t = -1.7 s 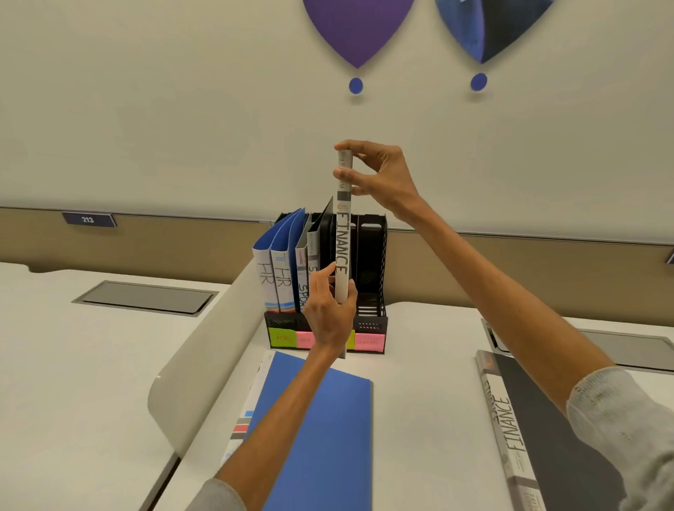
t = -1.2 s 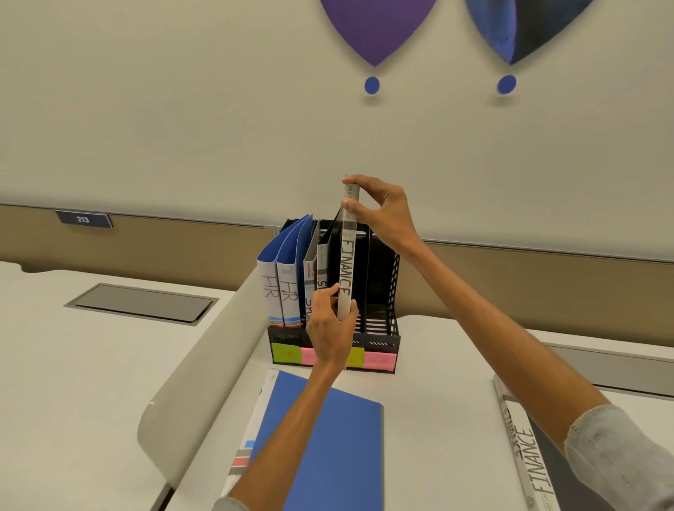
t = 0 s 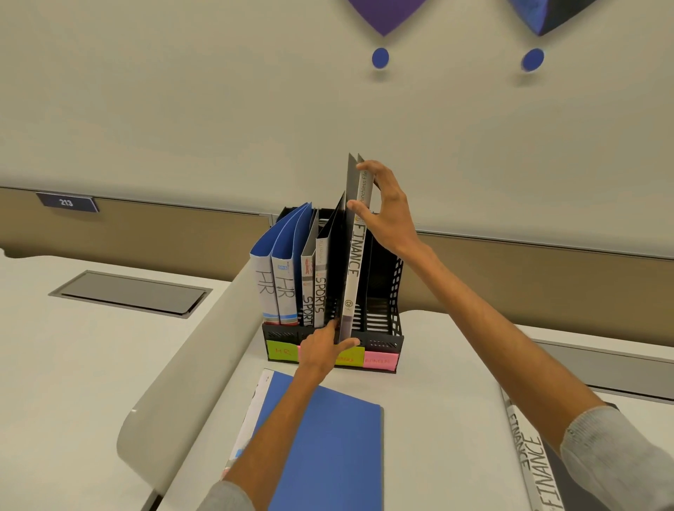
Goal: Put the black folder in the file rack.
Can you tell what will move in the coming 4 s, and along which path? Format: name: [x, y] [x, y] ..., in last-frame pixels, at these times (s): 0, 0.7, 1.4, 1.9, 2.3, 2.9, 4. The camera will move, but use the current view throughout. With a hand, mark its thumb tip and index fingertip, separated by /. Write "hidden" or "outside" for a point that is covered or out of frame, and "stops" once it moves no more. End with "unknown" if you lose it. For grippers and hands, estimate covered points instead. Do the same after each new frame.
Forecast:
black FINANCE folder: [356, 253] [349, 251] [352, 270] [365, 277] [346, 277] [344, 272] [344, 272]
left hand: [359, 337]/[337, 318] [348, 328]/[331, 319] [342, 322]/[338, 324] [368, 321]/[333, 316] [346, 323]/[326, 317] [342, 351]/[329, 331] [512, 433]/[491, 438]
right hand: [349, 203]/[360, 172] [336, 209]/[350, 169] [339, 252]/[345, 223] [358, 245]/[367, 234] [340, 243]/[343, 225] [351, 268]/[359, 235] [574, 445]/[577, 432]

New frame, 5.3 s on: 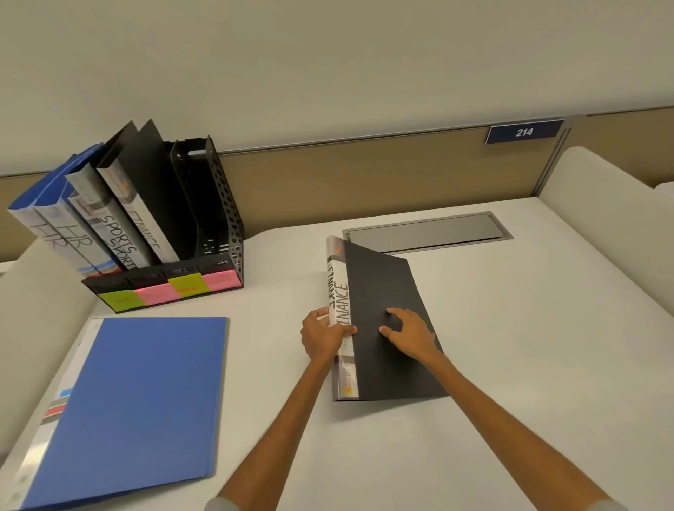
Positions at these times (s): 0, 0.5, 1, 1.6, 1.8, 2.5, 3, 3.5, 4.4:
black FINANCE folder: [381, 321] [328, 285] [251, 233] [182, 218] [167, 196] [120, 184] [129, 183] [136, 176] [142, 205]
left hand: [355, 322]/[330, 311] [307, 286]/[284, 271] [261, 270]/[235, 250] [210, 260]/[182, 238] [206, 290]/[190, 274] [175, 265]/[157, 250] [174, 268]/[162, 253] [175, 252]/[157, 258] [177, 256]/[155, 255]
right hand: [382, 328]/[390, 311] [327, 239]/[334, 226] [230, 140]/[255, 112] [154, 109]/[146, 96] [127, 77]/[115, 58] [47, 80]/[35, 61] [60, 135]/[49, 87] [89, 136]/[75, 89] [111, 167]/[111, 153]

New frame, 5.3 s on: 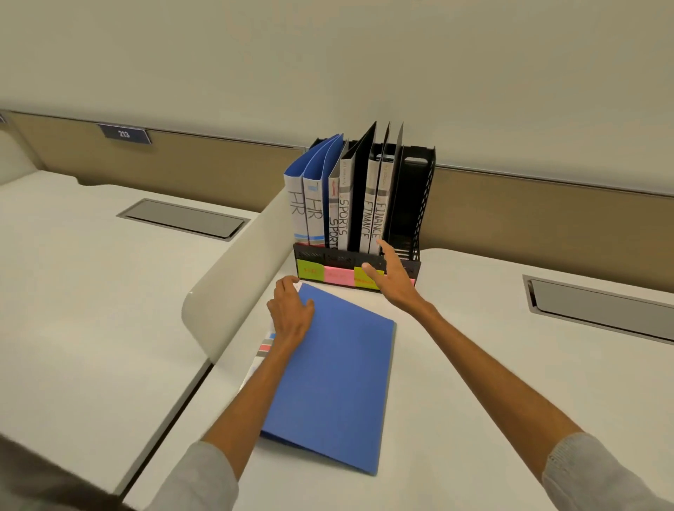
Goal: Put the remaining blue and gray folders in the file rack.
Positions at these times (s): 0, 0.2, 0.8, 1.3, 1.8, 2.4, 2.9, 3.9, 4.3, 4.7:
blue ADMIN folder: [326, 374] [326, 374] [317, 377] [328, 370] [363, 332] [391, 276] [412, 215] [415, 170] [409, 186] [404, 188]
left hand: [310, 301]/[297, 284] [298, 322]/[279, 301] [300, 343]/[272, 346] [308, 339]/[288, 329] [361, 309]/[352, 288] [399, 293]/[381, 243] [431, 241]/[396, 195] [428, 196]/[398, 163] [419, 228]/[390, 200] [401, 261]/[385, 246]
right hand: [363, 265]/[378, 240] [352, 294]/[363, 275] [334, 349]/[344, 333] [342, 336]/[351, 324] [384, 278]/[390, 285] [434, 185]/[427, 181] [425, 126]/[436, 104] [448, 77]/[427, 95] [412, 121]/[426, 132] [412, 113]/[419, 129]

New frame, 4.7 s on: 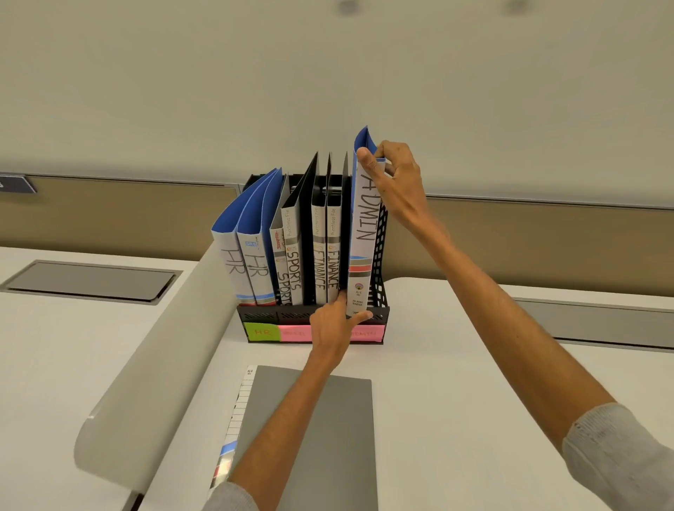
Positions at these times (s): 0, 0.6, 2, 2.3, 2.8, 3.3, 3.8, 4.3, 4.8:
blue ADMIN folder: [363, 232] [364, 232] [379, 236] [369, 237] [366, 256] [363, 266] [368, 264] stops
gray ADMIN folder: [316, 445] [316, 445] [316, 445] [316, 445] [316, 445] [316, 445] [316, 445] [316, 445] [312, 431]
left hand: [370, 311]/[348, 293] [359, 303]/[346, 295] [388, 302]/[351, 310] [371, 301]/[345, 299] [371, 314]/[346, 301] [359, 348]/[335, 311] [293, 395]/[275, 366] [271, 441]/[222, 428] [273, 460]/[246, 457]
right hand: [362, 149]/[373, 167] [360, 156]/[373, 170] [372, 172]/[386, 187] [368, 175]/[380, 187] [357, 217]/[363, 198] [355, 232]/[374, 206] [351, 336]/[361, 328] [335, 433]/[349, 413] [342, 451]/[353, 418]

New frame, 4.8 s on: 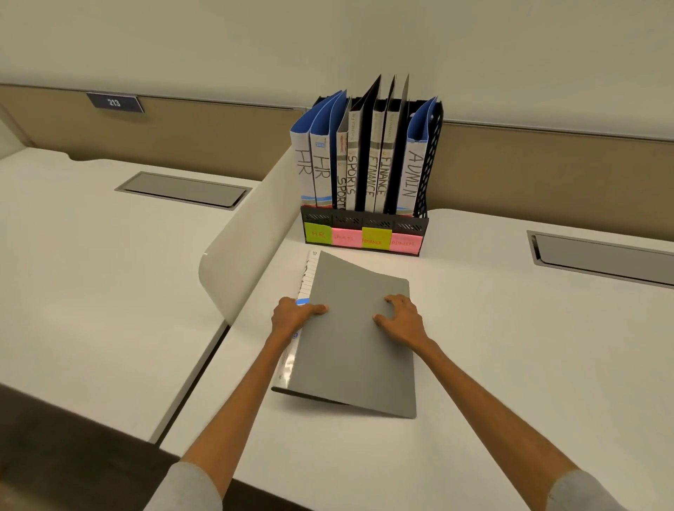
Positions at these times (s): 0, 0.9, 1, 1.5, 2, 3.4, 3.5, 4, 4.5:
gray ADMIN folder: [348, 333] [399, 228] [404, 222] [440, 199] [452, 151] [446, 112] stops
left hand: [326, 308]/[304, 308] [416, 235]/[387, 216] [420, 233]/[392, 215] [450, 224]/[418, 199] [430, 257]/[412, 218] [430, 215]/[395, 209] [430, 214]/[394, 207] [432, 212]/[390, 200] [433, 216]/[393, 205]
right hand: [376, 315]/[387, 298] [416, 137]/[433, 104] [409, 144]/[418, 111] [435, 124]/[427, 121] [461, 83]/[457, 73] [468, 52]/[440, 63] [465, 56]/[439, 65] [458, 81]/[449, 74] [450, 92]/[451, 80]

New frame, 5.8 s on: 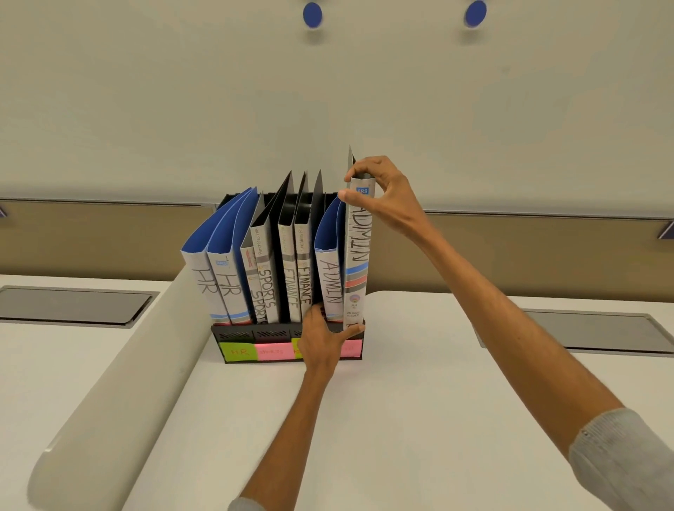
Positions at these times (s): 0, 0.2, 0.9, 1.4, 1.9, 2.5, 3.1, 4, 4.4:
left hand: [363, 322]/[324, 305] [363, 317]/[322, 305] [369, 311]/[326, 310] [374, 303]/[319, 298] [363, 307]/[323, 301] [367, 317]/[319, 304] [357, 316]/[322, 304] [357, 335]/[319, 305] [332, 304]/[314, 275]
right hand: [344, 190]/[347, 180] [345, 196]/[349, 183] [346, 203]/[348, 188] [339, 204]/[343, 191] [346, 207]/[349, 194] [372, 206]/[374, 194] [367, 205]/[371, 191] [352, 194]/[337, 192] [354, 198]/[337, 193]

